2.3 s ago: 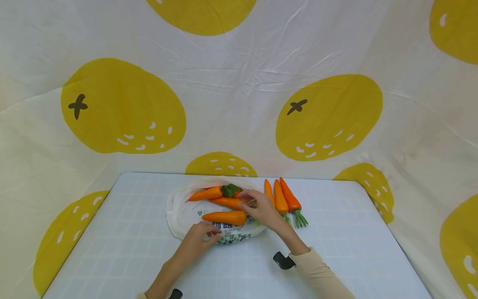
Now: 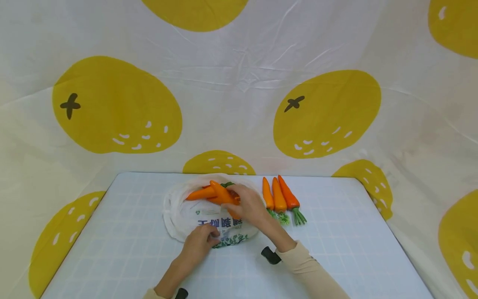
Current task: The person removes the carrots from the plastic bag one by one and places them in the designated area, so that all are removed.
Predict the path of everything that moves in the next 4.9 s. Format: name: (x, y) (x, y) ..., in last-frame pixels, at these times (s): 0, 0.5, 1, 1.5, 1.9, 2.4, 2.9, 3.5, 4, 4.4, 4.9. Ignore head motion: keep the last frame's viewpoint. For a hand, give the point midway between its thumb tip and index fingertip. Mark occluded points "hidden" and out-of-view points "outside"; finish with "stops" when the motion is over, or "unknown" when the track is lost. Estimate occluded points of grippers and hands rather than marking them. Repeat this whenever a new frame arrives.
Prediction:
orange carrot with light green leaves: (226, 199) (238, 190) (253, 182) (270, 179) (283, 180) (295, 182) (304, 184) (304, 191) (302, 195) stops
right hand: (222, 199) (235, 186) (254, 176) (273, 173) (286, 173) (300, 174) (307, 177) (306, 185) (303, 189) stops

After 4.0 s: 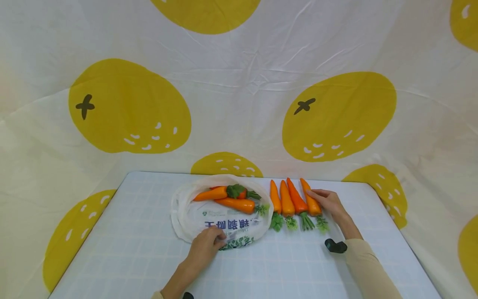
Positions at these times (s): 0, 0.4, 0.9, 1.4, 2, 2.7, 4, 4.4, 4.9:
orange carrot with feathery leaves: (238, 204) (238, 204) (238, 204) (238, 204) (238, 204) (238, 204) (232, 203) (230, 204) (229, 210)
left hand: (224, 246) (224, 246) (225, 238) (218, 221) (209, 206) (193, 197) (187, 202) stops
right hand: (312, 192) (309, 194) (310, 194) (305, 190) (287, 190) (258, 196) (233, 209) (234, 208) (232, 212)

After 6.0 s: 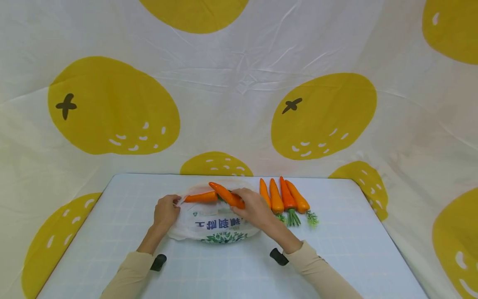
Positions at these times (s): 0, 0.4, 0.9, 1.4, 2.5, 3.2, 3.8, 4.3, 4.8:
orange carrot with feathery leaves: (229, 197) (240, 187) (255, 180) (269, 177) (301, 178) (310, 185) (310, 193) (308, 196) (308, 197)
right hand: (229, 202) (238, 190) (256, 183) (272, 179) (305, 179) (314, 185) (315, 193) stops

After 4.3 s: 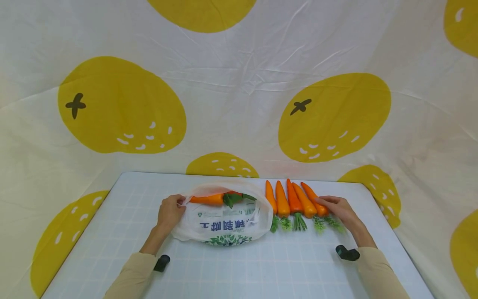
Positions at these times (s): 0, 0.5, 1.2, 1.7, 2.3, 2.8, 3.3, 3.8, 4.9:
left hand: (182, 204) (181, 203) (186, 192) stops
right hand: (319, 201) (319, 199) (317, 194) (306, 190) (283, 190) (263, 190) (241, 192) (216, 195) (201, 199)

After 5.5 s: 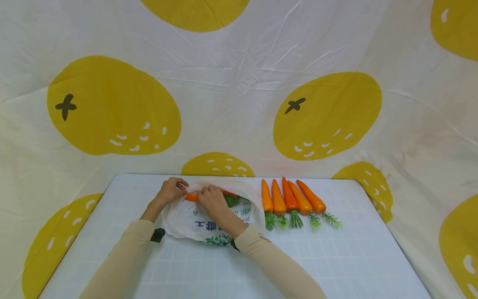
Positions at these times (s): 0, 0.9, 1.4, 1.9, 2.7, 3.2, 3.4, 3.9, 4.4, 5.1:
orange carrot with broad dark leaves: (203, 198) (203, 202) (212, 199) (220, 194) (234, 186) (251, 180) (258, 178) (277, 176) (295, 176) (313, 179)
left hand: (184, 191) (184, 191) (184, 190) (180, 194) (176, 205) (173, 208) stops
right hand: (200, 199) (204, 206) (208, 201) (217, 197) (235, 187) (253, 181) (260, 178) (280, 175) (298, 176) (317, 179)

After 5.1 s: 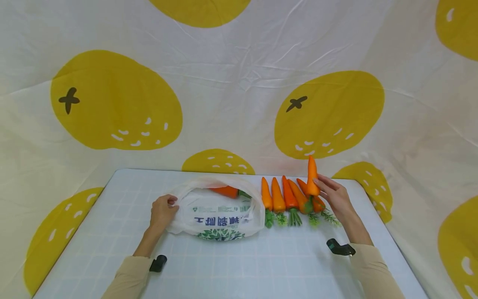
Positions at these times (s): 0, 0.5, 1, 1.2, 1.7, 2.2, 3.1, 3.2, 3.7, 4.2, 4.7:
orange carrot with broad dark leaves: (313, 178) (325, 181) (334, 186) (335, 189) (328, 195) (324, 198) stops
left hand: (173, 205) (173, 205) (174, 205) (173, 206) (173, 205) (173, 206) (184, 190) (186, 189) (193, 182) (200, 183) (203, 182)
right hand: (317, 178) (330, 181) (338, 184) (340, 187) (332, 194) (327, 198) (327, 193) (326, 193) (319, 192) (303, 194) (289, 195)

